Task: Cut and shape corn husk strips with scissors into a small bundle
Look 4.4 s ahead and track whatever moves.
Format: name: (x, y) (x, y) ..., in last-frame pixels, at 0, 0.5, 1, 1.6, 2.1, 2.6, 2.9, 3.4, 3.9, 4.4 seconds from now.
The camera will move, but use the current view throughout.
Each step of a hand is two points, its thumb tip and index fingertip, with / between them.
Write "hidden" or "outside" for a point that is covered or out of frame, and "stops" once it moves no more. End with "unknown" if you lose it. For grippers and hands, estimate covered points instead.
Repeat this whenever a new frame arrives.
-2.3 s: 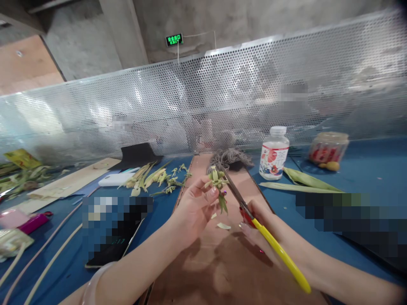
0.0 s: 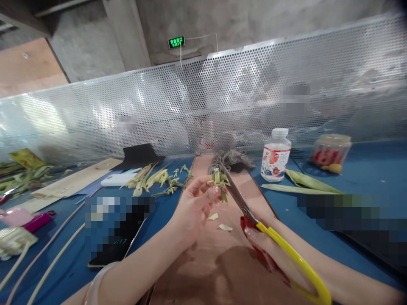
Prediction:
scissors with yellow and red handles: (259, 226) hidden hidden (261, 216) (265, 213) (263, 213) (262, 215) (284, 198) (281, 199) (264, 209)
small corn husk bundle: (220, 181) (220, 181) (220, 179) (220, 175) (229, 182) (219, 174) (220, 176) (238, 196) (240, 199) (225, 185)
left hand: (219, 190)/(212, 184) (220, 188)/(213, 181) (218, 188)/(215, 178) (216, 184)/(215, 177) (220, 187)/(221, 184) (213, 182)/(212, 177) (215, 183)/(210, 175) (237, 202)/(235, 197) (240, 208)/(238, 202) (226, 191)/(223, 185)

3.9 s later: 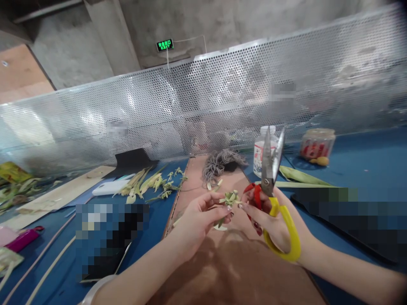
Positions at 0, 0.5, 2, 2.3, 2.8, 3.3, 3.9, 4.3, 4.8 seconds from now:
scissors with yellow and red handles: (270, 197) (255, 208) (251, 219) (252, 219) (252, 221) (251, 221) (252, 223) (252, 223) (252, 219)
small corn husk bundle: (231, 200) (215, 187) (214, 186) (213, 186) (213, 185) (210, 183) stops
left hand: (231, 209)/(229, 202) (216, 193)/(214, 187) (214, 193)/(209, 185) (214, 193)/(209, 185) (212, 191)/(208, 182) (210, 189)/(205, 183) stops
right hand: (240, 206)/(252, 201) (237, 209)/(245, 217) (233, 222)/(244, 226) (235, 221)/(246, 228) (234, 222)/(245, 230) (231, 229)/(245, 232) (235, 232)/(240, 234) (235, 230)/(243, 237) (236, 223)/(245, 231)

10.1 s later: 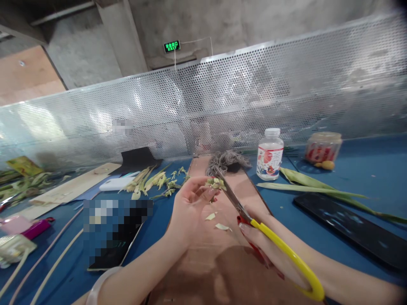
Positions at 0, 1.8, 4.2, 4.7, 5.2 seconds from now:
scissors with yellow and red handles: (254, 224) hidden (265, 197) stops
small corn husk bundle: (216, 185) (201, 186) (188, 180) (186, 175) (197, 182)
left hand: (216, 190)/(211, 182) (204, 186)/(204, 185) (191, 183)/(189, 182) (189, 179)/(187, 177) (199, 185)/(195, 181)

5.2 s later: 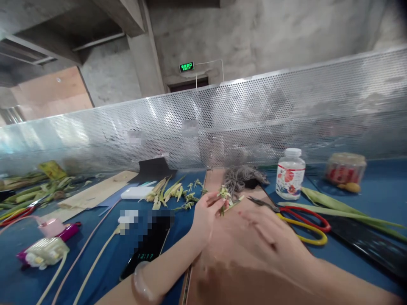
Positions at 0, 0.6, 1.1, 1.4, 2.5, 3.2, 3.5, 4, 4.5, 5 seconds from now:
scissors with yellow and red handles: (289, 217) (289, 217) (289, 217) (289, 217) (289, 217) (289, 217) (280, 212) (269, 207) (266, 217) (263, 232)
small corn husk bundle: (225, 197) (239, 208) (240, 211) (241, 212) (251, 223) (245, 211) (228, 200) (229, 201) (233, 203) (226, 199)
left hand: (227, 200)/(222, 196) (242, 213)/(240, 206) (244, 215)/(241, 209) (246, 217)/(244, 210) (252, 229)/(258, 227) (242, 213)/(245, 215) (228, 200)/(230, 200) (228, 200)/(230, 198) (234, 206)/(232, 206) (227, 200)/(224, 200)
right hand: (252, 227)/(242, 215) (249, 234)/(246, 237) (251, 234)/(249, 242) (253, 238)/(255, 243) (257, 223)/(247, 214) (264, 205)/(260, 199) (281, 216)/(289, 219) (276, 216)/(275, 210) unknown

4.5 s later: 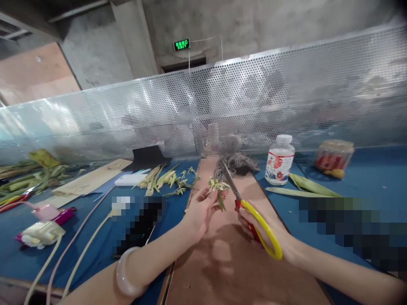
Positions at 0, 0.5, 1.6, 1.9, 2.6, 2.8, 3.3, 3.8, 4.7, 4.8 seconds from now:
scissors with yellow and red handles: (251, 201) (245, 214) (245, 215) (245, 214) (244, 214) stops
small corn husk bundle: (218, 189) (211, 185) (214, 187) (214, 187) (214, 186) (214, 186) (211, 185) (210, 184) stops
left hand: (219, 191)/(217, 192) (211, 186)/(209, 186) (213, 188)/(212, 188) (213, 189)/(212, 189) (214, 188)/(212, 189) (213, 189)/(212, 189) (212, 188)/(210, 185) (211, 187)/(210, 184) stops

